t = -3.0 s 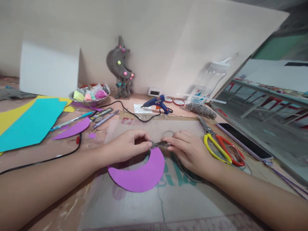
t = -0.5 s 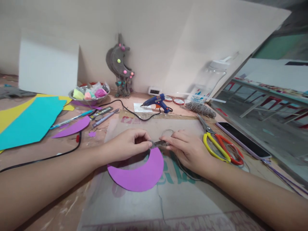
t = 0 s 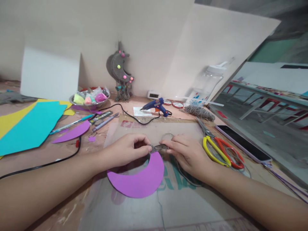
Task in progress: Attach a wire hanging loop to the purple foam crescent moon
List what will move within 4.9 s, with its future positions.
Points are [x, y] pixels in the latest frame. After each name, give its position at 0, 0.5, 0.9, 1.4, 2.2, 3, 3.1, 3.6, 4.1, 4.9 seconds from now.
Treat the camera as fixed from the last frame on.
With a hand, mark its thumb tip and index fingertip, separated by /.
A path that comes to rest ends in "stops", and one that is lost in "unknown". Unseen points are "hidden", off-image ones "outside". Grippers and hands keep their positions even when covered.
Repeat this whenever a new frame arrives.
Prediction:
purple foam crescent moon: [144, 183] [145, 182] [144, 182] [145, 180] [148, 178] [152, 165] [151, 164] [149, 171] [149, 169] [154, 170]
small pink thread snips: [163, 148] [162, 148] [162, 149] [168, 142] [103, 127] [104, 134] stops
left hand: [152, 149]/[149, 152] [152, 149]/[149, 152] [151, 149]/[149, 153] [151, 147]/[149, 151] [150, 147]/[151, 149] [149, 133]/[146, 142] [149, 132]/[149, 139] [150, 138]/[148, 143] stops
right hand: [168, 150]/[161, 143] [168, 150]/[160, 144] [167, 150]/[159, 144] [170, 146]/[164, 139] [113, 122]/[103, 115] [156, 138]/[163, 148] [157, 138]/[164, 148] [154, 142]/[162, 152] [155, 140]/[162, 150] [155, 143]/[160, 150]

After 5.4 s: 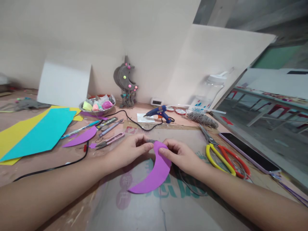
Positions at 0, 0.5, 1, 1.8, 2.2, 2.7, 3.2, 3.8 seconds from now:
purple foam crescent moon: [158, 175] [154, 171] [155, 173] [157, 172] [158, 171] [161, 157] [160, 148] [170, 138]
left hand: [154, 144]/[149, 150] [152, 142]/[148, 149] [149, 144]/[151, 145] [151, 143]/[150, 147] [153, 142]/[154, 144] [151, 133]/[146, 142] [151, 137]/[144, 149] [150, 136]/[146, 143]
right hand: [158, 149]/[162, 155] [157, 151]/[161, 157] [157, 150]/[162, 155] [157, 148]/[162, 155] [158, 147]/[163, 154] [163, 142]/[164, 144] [169, 157]/[164, 157] [170, 167]/[165, 164]

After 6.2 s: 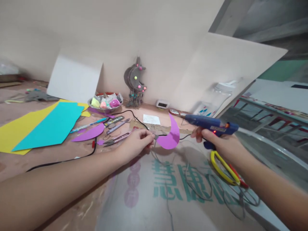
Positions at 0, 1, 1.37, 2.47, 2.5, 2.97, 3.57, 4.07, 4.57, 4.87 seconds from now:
purple foam crescent moon: [172, 138] [170, 141] [170, 142] [170, 141] [170, 141] [167, 142] [172, 147] [176, 150] [173, 146] [169, 134]
blue hot glue gun: [212, 126] [188, 155] [188, 156] [189, 154] [189, 154] [189, 153] [203, 143] [186, 109] [172, 113] [165, 115]
left hand: [156, 135]/[152, 143] [155, 142]/[152, 145] [155, 142]/[152, 146] [155, 142]/[152, 145] [155, 142]/[152, 145] [155, 142]/[152, 145] [155, 142]/[152, 145] [156, 144]/[154, 146] [155, 139]/[151, 144] [152, 132]/[148, 139]
right hand: [198, 135]/[193, 139] [179, 162]/[183, 162] [178, 163]/[182, 163] [180, 159]/[184, 160] [179, 159]/[184, 159] [180, 158]/[181, 158] [194, 147]/[192, 153] [180, 113]/[180, 115] unknown

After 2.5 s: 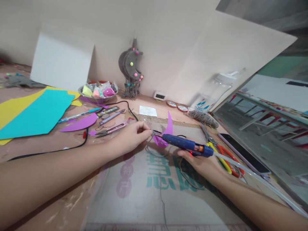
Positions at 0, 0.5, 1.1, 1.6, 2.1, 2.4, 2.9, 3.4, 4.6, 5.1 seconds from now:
purple foam crescent moon: [167, 132] [163, 133] [169, 138] [172, 141] [170, 137] [167, 125] [171, 127] [169, 132] [170, 133] [171, 136]
blue hot glue gun: [186, 145] [186, 144] [201, 134] [185, 99] [171, 103] [163, 106] stops
loose grey twine strand: [184, 175] [184, 175] [184, 175] [184, 175] [184, 175] [184, 175] [144, 160] [143, 164] [150, 158] [166, 155]
left hand: [151, 133]/[148, 136] [151, 133]/[148, 136] [151, 133]/[148, 136] [153, 134]/[150, 137] [151, 130]/[147, 135] [148, 123]/[144, 130] [151, 129]/[148, 133] [150, 129]/[147, 133] [151, 128]/[146, 134] [152, 132]/[148, 136]
right hand: [176, 150]/[180, 151] [177, 149]/[177, 149] [191, 138]/[189, 145] [179, 104]/[179, 107] unknown

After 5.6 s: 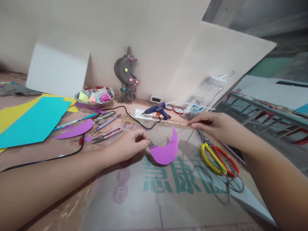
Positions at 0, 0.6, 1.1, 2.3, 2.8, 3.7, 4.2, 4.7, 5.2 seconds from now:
purple foam crescent moon: [168, 153] [172, 160] [172, 162] [179, 164] [177, 165] [169, 135] [179, 137] [178, 138] [177, 137]
loose grey twine strand: [185, 128] [173, 134] [173, 132] [155, 146] [154, 150] [155, 156] [154, 140] stops
left hand: [149, 144]/[146, 145] [150, 145]/[147, 146] [149, 146]/[147, 147] [149, 146]/[148, 147] [149, 147]/[148, 149] [147, 132]/[143, 137] [152, 144]/[156, 133] [152, 146]/[155, 139] [151, 146]/[155, 141]
right hand: [191, 124]/[190, 127] [174, 132]/[164, 129] [178, 124]/[175, 123] [160, 151]/[155, 145] [156, 147]/[159, 149] [173, 139]/[165, 151] [163, 140]/[168, 155] [162, 141]/[166, 156] [162, 142]/[165, 157]

